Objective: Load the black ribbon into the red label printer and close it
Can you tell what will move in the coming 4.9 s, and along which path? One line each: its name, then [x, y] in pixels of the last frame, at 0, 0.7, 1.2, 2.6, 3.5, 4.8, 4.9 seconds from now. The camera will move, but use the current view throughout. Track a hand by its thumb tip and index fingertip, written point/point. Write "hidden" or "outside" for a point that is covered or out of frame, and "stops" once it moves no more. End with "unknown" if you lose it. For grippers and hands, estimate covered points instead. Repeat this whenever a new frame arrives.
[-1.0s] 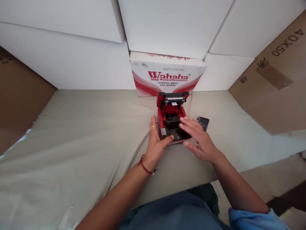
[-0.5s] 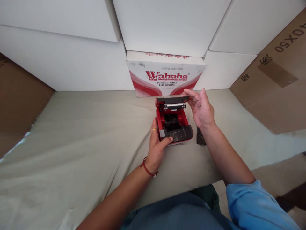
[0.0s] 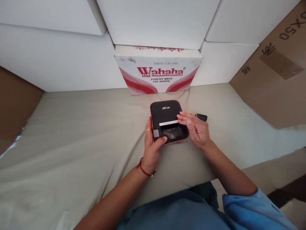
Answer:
black ribbon roll: [167, 121] [167, 121] [167, 121] [190, 113] [188, 114] stops
black ribbon roll: [201, 118] [201, 118] [201, 118] [201, 118] [191, 125] [168, 118] [168, 119]
left hand: [166, 137]/[154, 116] [157, 131]/[154, 111] [159, 131]/[153, 111] [158, 128]/[153, 112] stops
right hand: [189, 121]/[175, 123] [185, 141]/[174, 141] [181, 147]/[175, 144] [190, 111]/[187, 107] [194, 135]/[189, 123] [180, 142]/[173, 139] [182, 139]/[175, 137]

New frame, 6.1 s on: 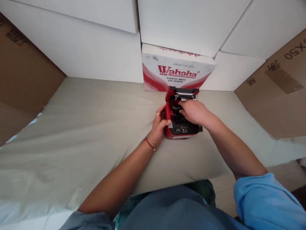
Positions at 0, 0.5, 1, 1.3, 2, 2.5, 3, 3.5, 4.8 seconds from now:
black ribbon roll: [177, 113] [179, 116] [178, 116] [179, 115] [179, 115] hidden hidden hidden [218, 127]
left hand: [170, 121]/[166, 106] [170, 120]/[166, 106] [169, 118]/[164, 107] [183, 128]/[168, 112] [181, 130]/[167, 112] [181, 130]/[165, 113] [173, 124]/[166, 112] [169, 126]/[165, 105] [161, 112]/[162, 121]
right hand: [182, 110]/[179, 106] [181, 116]/[174, 116] [189, 142]/[180, 132] [187, 144]/[179, 131] [206, 84]/[188, 91] [198, 117]/[185, 118] [199, 136]/[189, 132] [195, 138]/[188, 134] [220, 125]/[217, 124]

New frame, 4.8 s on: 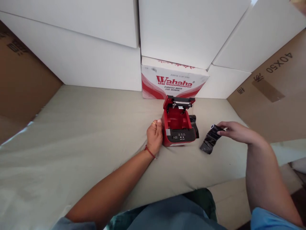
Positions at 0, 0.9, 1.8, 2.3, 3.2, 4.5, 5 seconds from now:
black ribbon roll: [193, 121] [229, 129] [177, 124] [177, 123] [177, 122] [182, 123] [182, 123]
left hand: [159, 119]/[160, 129] [161, 129]/[161, 132] [161, 130]/[162, 131] unknown
right hand: [216, 131]/[213, 130] [192, 126]/[187, 118] [179, 124]/[172, 120] [186, 146]/[178, 139] [180, 121]/[175, 122] [201, 93]/[195, 92] [199, 107]/[184, 113]

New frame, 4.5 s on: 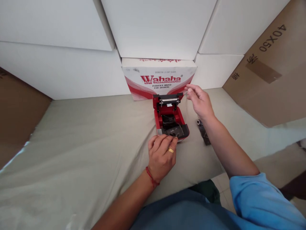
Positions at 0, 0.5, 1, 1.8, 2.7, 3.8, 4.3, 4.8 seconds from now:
black ribbon roll: [168, 120] [168, 120] [168, 120] [168, 120] [168, 120] [193, 117] [188, 118] [188, 118]
black ribbon roll: [201, 127] [201, 127] [201, 127] [201, 127] [201, 127] [201, 127] [204, 124] [193, 128]
left hand: [172, 143]/[179, 139] [172, 142]/[179, 138] [173, 143]/[180, 139] [160, 144]/[164, 132] [151, 134]/[154, 131] [144, 124]/[148, 133] [143, 123]/[140, 130] [161, 125]/[153, 111]
right hand: [188, 87]/[184, 86] [186, 102]/[174, 110] [185, 121]/[174, 121] [186, 140]/[178, 139] [184, 130]/[177, 129] [196, 116]/[194, 117] [205, 124]/[199, 120] [198, 125]/[194, 117]

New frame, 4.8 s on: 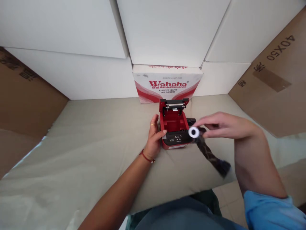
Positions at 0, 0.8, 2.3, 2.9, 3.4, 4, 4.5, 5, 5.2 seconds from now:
black ribbon roll: [197, 133] [173, 121] hidden hidden hidden [174, 125] [172, 128] [210, 131] [208, 131]
left hand: [166, 129]/[159, 114] [164, 131]/[159, 115] [177, 139]/[162, 118] [177, 139]/[163, 118] [165, 135]/[161, 116] [159, 125]/[158, 117] [146, 121]/[155, 129] [150, 119]/[152, 130] [158, 123]/[154, 126]
right hand: [203, 131]/[199, 123] [175, 122]/[169, 118] [196, 117]/[182, 121] [191, 134]/[179, 131] [191, 145]/[181, 145] [182, 124]/[179, 129] [173, 124]/[172, 125] [210, 132]/[209, 133] [207, 131]/[204, 126]

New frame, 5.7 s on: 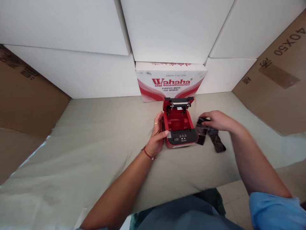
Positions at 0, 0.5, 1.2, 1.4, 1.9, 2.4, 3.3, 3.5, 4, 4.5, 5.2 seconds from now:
black ribbon roll: [203, 124] [182, 126] [176, 123] [179, 125] [177, 124] [176, 124] [184, 124] [184, 124] [184, 124] hidden hidden
left hand: [168, 131]/[163, 112] [169, 130]/[165, 114] [168, 130]/[164, 113] [168, 130]/[165, 114] [168, 129]/[165, 114] [169, 130]/[165, 114] [181, 148]/[187, 142] [178, 145]/[186, 143] [177, 146]/[187, 143] [177, 147]/[186, 143] [159, 129]/[154, 123]
right hand: [205, 123]/[199, 120] [182, 126]/[175, 124] [188, 146]/[178, 139] [191, 149]/[183, 143] [183, 127]/[177, 131] [182, 130]/[172, 130] [188, 149]/[183, 128] [205, 109]/[199, 100] [200, 107]/[186, 110] [196, 123]/[185, 124] [193, 137]/[183, 137]

